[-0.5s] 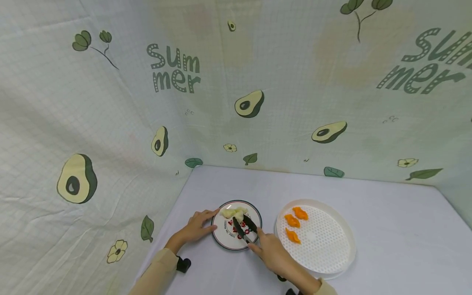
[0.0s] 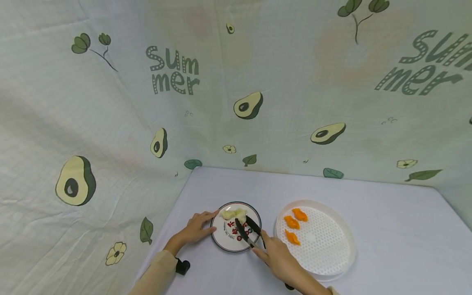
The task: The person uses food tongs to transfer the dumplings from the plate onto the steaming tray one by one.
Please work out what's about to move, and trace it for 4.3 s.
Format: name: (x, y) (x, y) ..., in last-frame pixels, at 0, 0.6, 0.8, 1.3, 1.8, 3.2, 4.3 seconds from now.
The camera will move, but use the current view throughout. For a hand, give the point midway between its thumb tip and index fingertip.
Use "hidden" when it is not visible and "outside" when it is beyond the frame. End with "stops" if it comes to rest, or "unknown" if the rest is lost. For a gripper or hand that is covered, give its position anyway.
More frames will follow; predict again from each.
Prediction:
black-tipped metal food tongs: (254, 237) (282, 242) (293, 241) (329, 242) (342, 247) (340, 237) (286, 226)
white dumpling: (241, 218) (260, 216) (273, 214) (307, 214) (322, 221) (315, 219) (315, 219)
right hand: (258, 244) (283, 246) (297, 246) (334, 248) (350, 254) (347, 242) (289, 228)

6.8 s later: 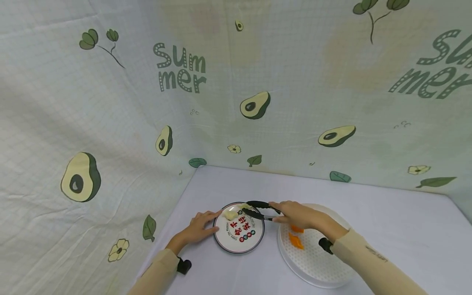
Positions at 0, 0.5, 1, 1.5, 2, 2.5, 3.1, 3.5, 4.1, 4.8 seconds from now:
black-tipped metal food tongs: (271, 213) (283, 212) (307, 219) (336, 231) (347, 244) (348, 248) (348, 244) (346, 239) (319, 225) (271, 217)
white dumpling: (246, 207) (255, 203) (276, 206) (303, 216) (313, 228) (312, 232) stops
right hand: (273, 215) (286, 214) (311, 219) (344, 236) (357, 249) (357, 253) (359, 250) (356, 243) (327, 227) (277, 219)

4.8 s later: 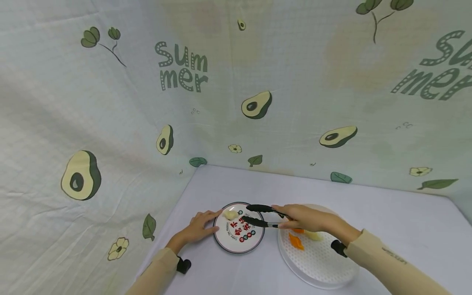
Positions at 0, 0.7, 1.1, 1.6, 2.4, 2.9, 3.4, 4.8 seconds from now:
black-tipped metal food tongs: (271, 217) (253, 215) (251, 217) (252, 217) (257, 221) (258, 223) (261, 224) (323, 237)
white dumpling: (231, 215) (231, 215) (230, 214) (233, 215) (237, 219) (237, 219) (239, 220) (291, 223)
right hand: (277, 220) (257, 218) (253, 220) (255, 220) (261, 225) (262, 227) (266, 229) (329, 242)

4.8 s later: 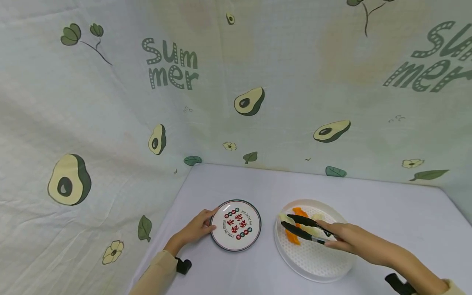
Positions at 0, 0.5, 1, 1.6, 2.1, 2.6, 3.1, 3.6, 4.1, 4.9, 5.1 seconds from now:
black-tipped metal food tongs: (317, 232) (337, 249) (342, 255) (346, 250) (361, 240) (356, 237) (327, 240) (276, 244) (251, 245) (247, 241) (247, 241)
white dumpling: (286, 220) (306, 233) (309, 241) (310, 245) stops
right hand: (323, 237) (347, 256) (353, 262) (356, 257) (373, 245) (368, 242) (337, 246) (283, 250) (257, 253) (251, 246) (251, 246)

